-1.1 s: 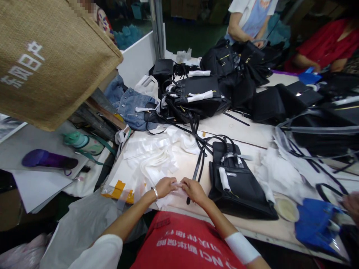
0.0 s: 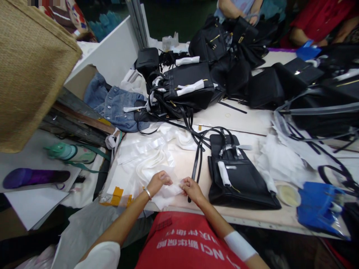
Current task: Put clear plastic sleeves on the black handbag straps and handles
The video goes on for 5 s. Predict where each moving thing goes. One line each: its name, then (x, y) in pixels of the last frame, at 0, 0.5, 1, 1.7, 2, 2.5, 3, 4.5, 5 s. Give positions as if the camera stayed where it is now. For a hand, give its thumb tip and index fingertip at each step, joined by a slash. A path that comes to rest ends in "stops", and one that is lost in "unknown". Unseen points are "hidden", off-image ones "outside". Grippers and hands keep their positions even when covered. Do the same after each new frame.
clear plastic sleeve: (176, 184) (177, 179) (169, 176) (179, 182) (181, 182) (183, 184) (187, 184) (182, 182) (186, 179)
left hand: (171, 179)/(169, 180) (175, 184)/(176, 182) (167, 174)/(167, 172) (170, 176)/(172, 181) (176, 179)/(178, 171) (181, 183)/(179, 185) (181, 181)/(179, 184) (183, 179)/(180, 182) (184, 180)/(183, 177)
right hand: (180, 185)/(183, 184) (180, 182)/(181, 186) (175, 191)/(176, 182) (185, 182)/(187, 187) (186, 183)/(188, 189) (190, 180)/(189, 185) (203, 185)/(202, 175) (205, 170)/(205, 172) (200, 172)/(201, 174)

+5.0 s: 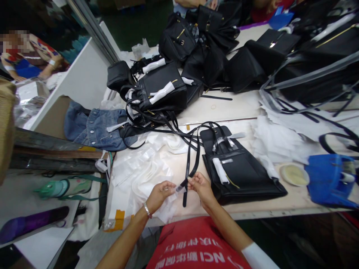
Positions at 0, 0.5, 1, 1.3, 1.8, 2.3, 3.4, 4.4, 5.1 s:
clear plastic sleeve: (178, 190) (178, 191) (178, 192) (178, 193) (180, 194) (181, 193) (186, 195) (183, 191) (190, 195)
black handbag strap: (192, 174) (191, 174) (192, 173) (192, 172) (192, 173) (189, 174) (195, 177) (187, 172) (190, 183)
left hand: (175, 191)/(176, 188) (176, 190)/(176, 189) (177, 191)/(176, 192) (178, 191)/(175, 192) (179, 188)/(177, 191) (180, 188)/(179, 191) (186, 191)/(185, 193) (163, 180)/(165, 177) (172, 194)/(179, 184)
right hand: (190, 178)/(192, 180) (187, 181)/(191, 183) (186, 185)/(188, 185) (187, 184)/(189, 184) (184, 190)/(186, 190) (186, 187)/(187, 189) (192, 194)/(195, 199) (178, 183)/(179, 179) (184, 213)/(185, 216)

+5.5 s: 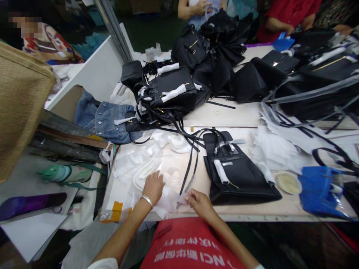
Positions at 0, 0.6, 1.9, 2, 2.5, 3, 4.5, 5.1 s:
clear plastic sleeve: (187, 191) (186, 199) stops
clear plastic sleeve: (164, 187) (181, 191) (172, 195) (173, 194) (176, 189) (179, 192) (186, 191) (183, 193)
black handbag strap: (187, 172) (187, 172) (192, 175) (191, 174) (190, 176) (187, 178) stops
left hand: (164, 183)/(165, 177) (184, 193)/(183, 191) (173, 191)/(172, 192) (173, 191)/(172, 192) (177, 189)/(178, 190) (182, 188)/(179, 190) (190, 180)/(186, 182) (187, 175)/(187, 177)
right hand: (187, 197)/(189, 201) (186, 187)/(190, 194) (193, 174)/(195, 176) (193, 174)/(195, 177) (190, 177)/(193, 181) (186, 180)/(188, 184) (194, 179)/(193, 180) (190, 182)/(190, 181)

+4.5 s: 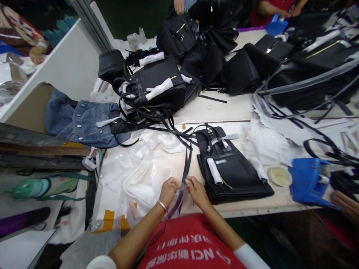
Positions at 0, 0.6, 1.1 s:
left hand: (182, 185)/(178, 187) (179, 178)/(179, 180) (177, 178)/(178, 179)

